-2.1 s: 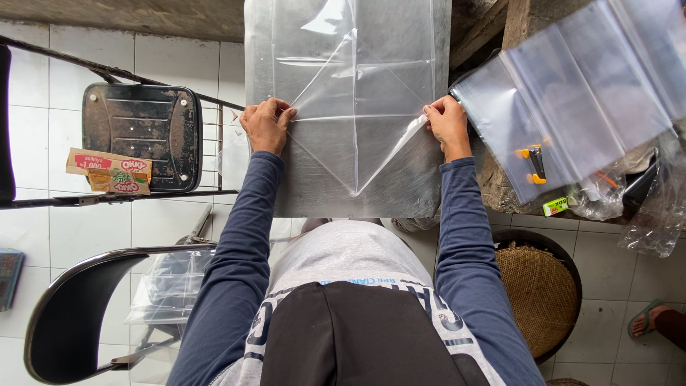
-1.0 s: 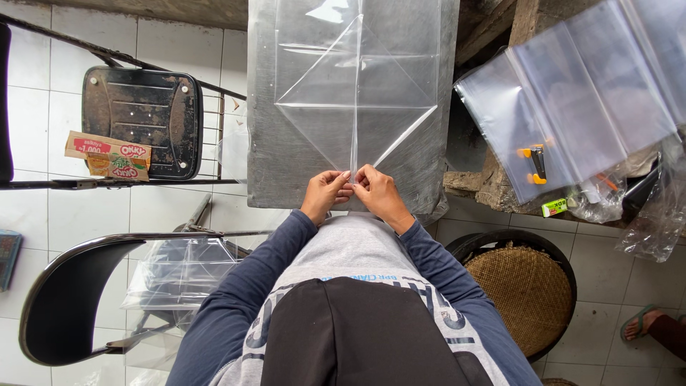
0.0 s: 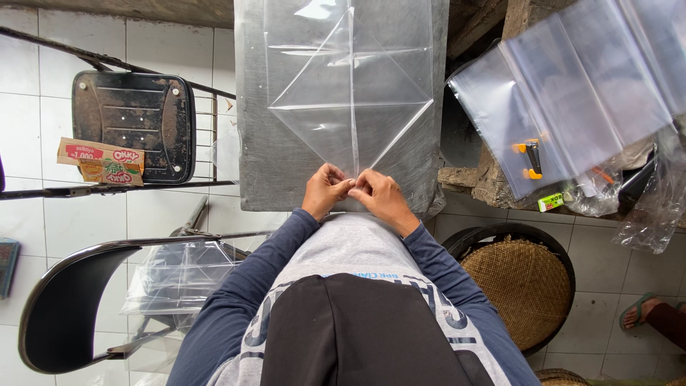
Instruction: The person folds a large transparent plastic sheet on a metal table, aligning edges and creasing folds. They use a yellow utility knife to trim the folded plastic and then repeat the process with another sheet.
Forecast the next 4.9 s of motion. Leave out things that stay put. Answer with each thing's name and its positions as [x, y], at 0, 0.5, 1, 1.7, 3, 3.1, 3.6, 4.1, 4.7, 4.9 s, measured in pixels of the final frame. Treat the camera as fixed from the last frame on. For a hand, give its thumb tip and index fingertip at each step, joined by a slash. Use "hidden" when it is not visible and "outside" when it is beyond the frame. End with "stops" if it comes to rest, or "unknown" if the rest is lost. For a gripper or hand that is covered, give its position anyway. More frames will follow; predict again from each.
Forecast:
left hand: [351, 179]/[344, 177] [347, 177]/[345, 182] [346, 175]/[347, 181] [358, 174]/[358, 153] [361, 186]/[360, 155] [362, 187]/[361, 155] [342, 103]/[321, 75] [322, 110]/[282, 89] stops
right hand: [352, 189]/[361, 188] [347, 187]/[360, 184] [355, 190]/[362, 193] [354, 187]/[361, 188] [330, 69]/[345, 31] [329, 67]/[344, 30] [324, 72]/[342, 29] [329, 74]/[351, 31] [403, 109]/[433, 80] [380, 126]/[404, 88]

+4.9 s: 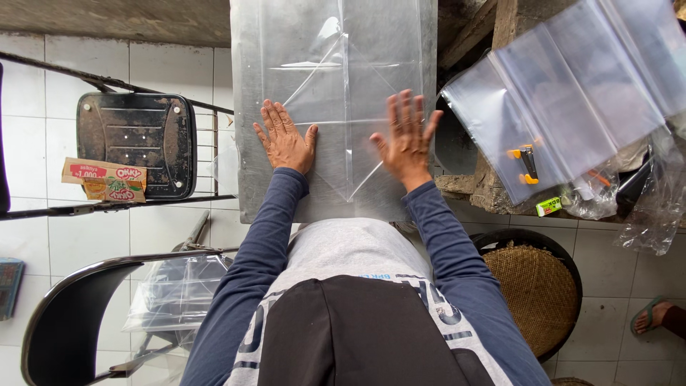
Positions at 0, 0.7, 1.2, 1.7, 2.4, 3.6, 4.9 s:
large clear plastic bag: [346, 81] [344, 85] [342, 88] [344, 94] stops
left hand: [314, 124]/[276, 104] [316, 189]/[330, 154] [331, 185]/[338, 170] [329, 168]/[320, 165] [325, 164]/[316, 158] [344, 175]/[330, 156] [316, 166]/[319, 169]
right hand: [371, 135]/[391, 97] [348, 210]/[337, 172] [355, 184]/[347, 169] [358, 165]/[372, 167] [355, 158]/[377, 167] [346, 175]/[362, 159] [379, 176]/[396, 165]

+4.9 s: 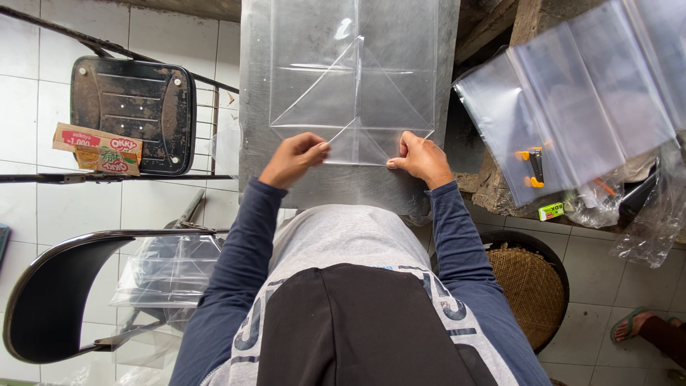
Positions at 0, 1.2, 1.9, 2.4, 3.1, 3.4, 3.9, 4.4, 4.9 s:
left hand: [325, 147]/[327, 151] [321, 93]/[354, 98] [359, 118]/[354, 99] [362, 123]/[357, 106] [316, 86]/[324, 101] [305, 91]/[318, 96] [350, 128]/[341, 117] [348, 144]/[348, 132] [349, 142]/[349, 134]
right hand: [387, 164]/[405, 154] [355, 45]/[356, 39] [365, 128]/[373, 117] [378, 98]/[399, 84] [349, 126]/[363, 98] [355, 123]/[370, 95] [360, 118]/[376, 88] [364, 131]/[387, 95] [361, 127]/[393, 90]

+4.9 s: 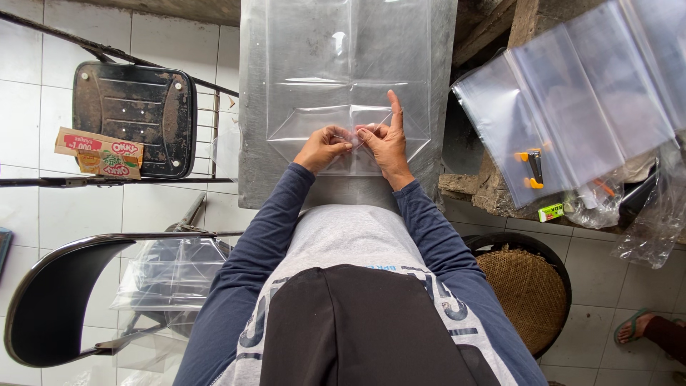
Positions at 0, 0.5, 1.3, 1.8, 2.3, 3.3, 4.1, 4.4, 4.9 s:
yellow and black stapler: [533, 168] [533, 168] [533, 168] [535, 164] [538, 159] [368, 143] [363, 146] [367, 149] [377, 145]
right hand: [361, 130]/[392, 93] [359, 132]/[388, 95] [383, 124]/[419, 95] [528, 172]/[554, 162] [529, 160]/[541, 161] [376, 145]/[372, 140] [370, 148]/[365, 143] [373, 151]/[368, 136] [387, 146]/[379, 132]

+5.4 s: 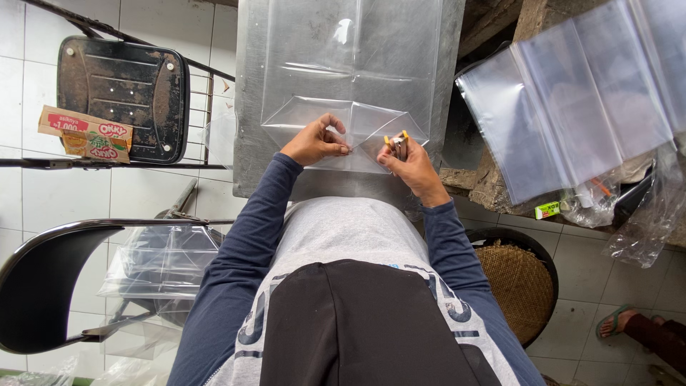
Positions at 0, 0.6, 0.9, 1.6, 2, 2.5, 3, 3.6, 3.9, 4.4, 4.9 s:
yellow and black stapler: [399, 146] [381, 130] [375, 133] [375, 137] [381, 145] [370, 149] [374, 148] [374, 149] [368, 148] stops
right hand: [381, 157]/[386, 152] [362, 132]/[377, 130] [358, 136]/[377, 127] [362, 146]/[374, 135] [386, 153]/[388, 142] [365, 158]/[368, 145] [373, 159]/[375, 145] [374, 160]/[375, 147] [368, 156]/[372, 146] [366, 155]/[368, 138] [364, 157]/[361, 142]

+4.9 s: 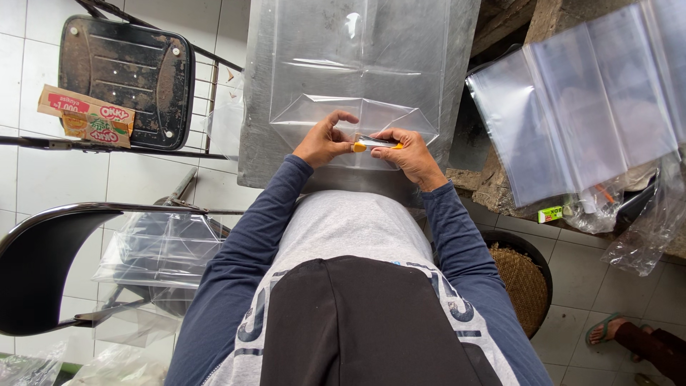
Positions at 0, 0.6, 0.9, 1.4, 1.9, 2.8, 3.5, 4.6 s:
left hand: [356, 148]/[355, 122] [356, 151]/[357, 134] [358, 146]/[356, 138] [334, 122]/[341, 125] [338, 126]/[343, 129] [349, 140]/[349, 134] [351, 144]/[344, 140] [345, 128]/[359, 131]

